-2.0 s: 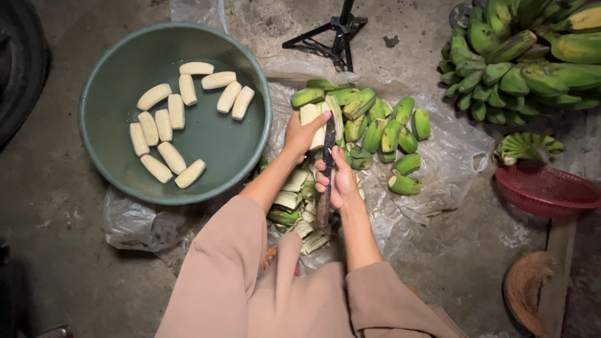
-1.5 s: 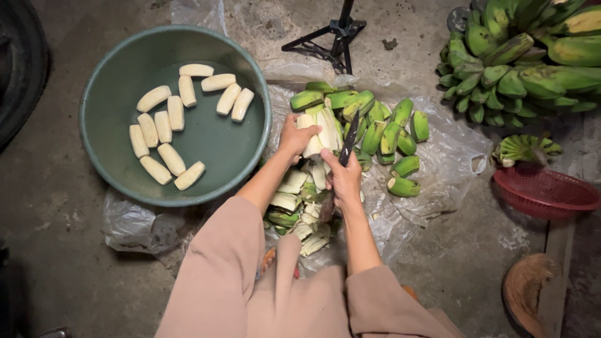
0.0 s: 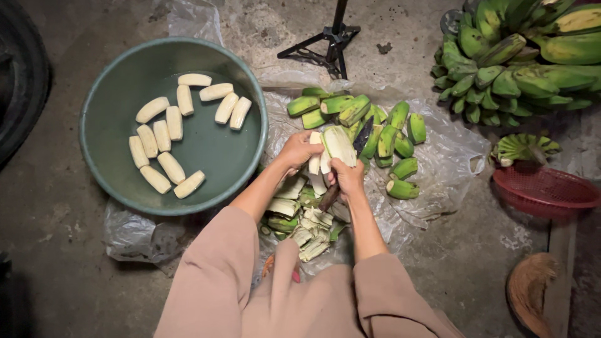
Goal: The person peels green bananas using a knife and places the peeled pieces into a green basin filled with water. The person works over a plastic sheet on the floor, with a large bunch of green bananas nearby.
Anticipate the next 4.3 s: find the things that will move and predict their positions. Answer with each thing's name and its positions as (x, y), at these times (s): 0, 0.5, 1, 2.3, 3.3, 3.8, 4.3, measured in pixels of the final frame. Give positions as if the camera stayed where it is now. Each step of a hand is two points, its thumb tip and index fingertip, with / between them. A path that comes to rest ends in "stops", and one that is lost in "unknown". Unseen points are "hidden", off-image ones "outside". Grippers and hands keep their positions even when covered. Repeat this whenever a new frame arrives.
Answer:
dark-bladed knife: (346, 165) (354, 168) (352, 162) (353, 161) (358, 160) (329, 168) (327, 168)
pale peeled banana: (316, 152) (315, 146) (327, 152) (324, 155) (304, 145) (308, 154) (312, 152)
green banana peel with pale inside: (339, 148) (330, 167) (328, 176) (328, 175) (326, 167) hidden hidden
left hand: (322, 148)/(319, 136) (318, 157)/(319, 132) (329, 164)/(334, 138) (322, 167)/(333, 145) (303, 140)/(311, 132) (306, 132)/(312, 143) (311, 130)/(314, 144)
right hand: (331, 160)/(331, 162) (332, 151)/(344, 139) (334, 161)/(336, 149) (331, 161)/(336, 150) (334, 162)/(339, 144) (306, 169)/(317, 157) (308, 171)/(311, 163)

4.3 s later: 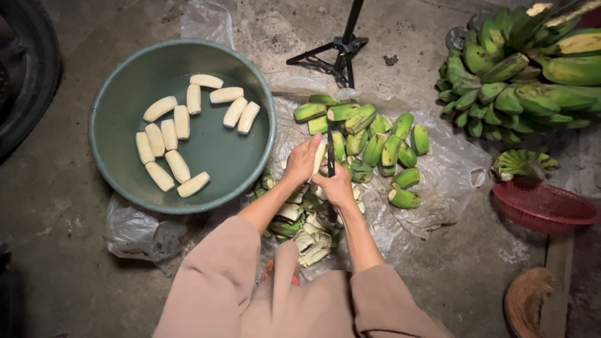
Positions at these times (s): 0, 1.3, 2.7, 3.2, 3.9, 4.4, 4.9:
dark-bladed knife: (332, 176) (336, 171) (342, 173) (310, 195) (314, 188) (318, 183) (320, 184)
pale peeled banana: (317, 159) (319, 166) (305, 169) (297, 152) (306, 154) (310, 157) (313, 160)
left hand: (318, 137)/(320, 151) (324, 145)/(324, 160) (307, 144)/(321, 162) (285, 129)/(303, 140) (296, 131)/(313, 142) (304, 136)/(319, 148) (311, 138)/(325, 150)
right hand: (313, 177)/(316, 169) (320, 170)/(326, 164) (334, 169)/(328, 164) (302, 193)/(310, 172) (307, 185)/(311, 165) (311, 180)/(316, 166) (315, 180)/(324, 162)

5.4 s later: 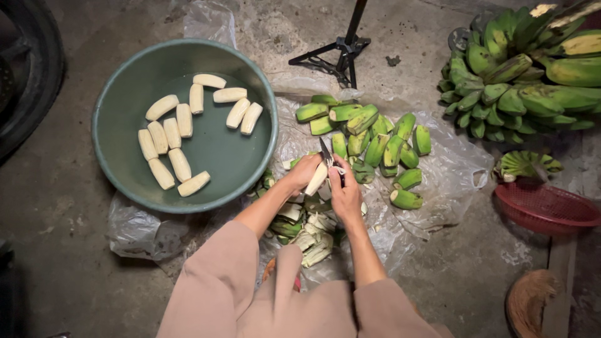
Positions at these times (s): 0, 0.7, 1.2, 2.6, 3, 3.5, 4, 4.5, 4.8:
dark-bladed knife: (339, 177) (320, 189) (327, 188) (337, 180) (340, 179) (347, 186) (340, 191) stops
pale peeled banana: (316, 178) (308, 158) (313, 154) (320, 169) (321, 171) (322, 171) (311, 158) (310, 164) (291, 148)
left hand: (322, 155)/(327, 170) (304, 133)/(312, 146) (309, 134)/(322, 147) (323, 149)/(336, 148) (325, 151)/(338, 157) (324, 150)/(341, 162) (318, 139)/(317, 141) (303, 129)/(317, 144) (274, 117)/(291, 128)
right hand: (332, 169)/(336, 156) (311, 185)/(318, 166) (321, 183)/(323, 165) (327, 172)/(339, 154) (332, 171)/(341, 157) (352, 170)/(354, 156) (348, 173)/(337, 183) stops

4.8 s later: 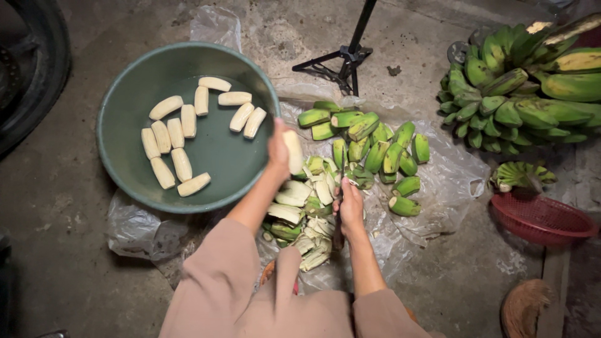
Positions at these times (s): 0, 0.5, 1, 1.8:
dark-bladed knife: (340, 195) (346, 201) (359, 201) (347, 192)
pale peeled banana: (293, 152) (251, 155) (243, 162) hidden
left hand: (277, 121)/(294, 132) (242, 128)/(234, 130) (325, 169)/(323, 158) (236, 85)/(268, 74)
right hand: (347, 179)/(337, 189) (354, 183)/(345, 191) (353, 192)/(359, 194) (346, 186)/(352, 184)

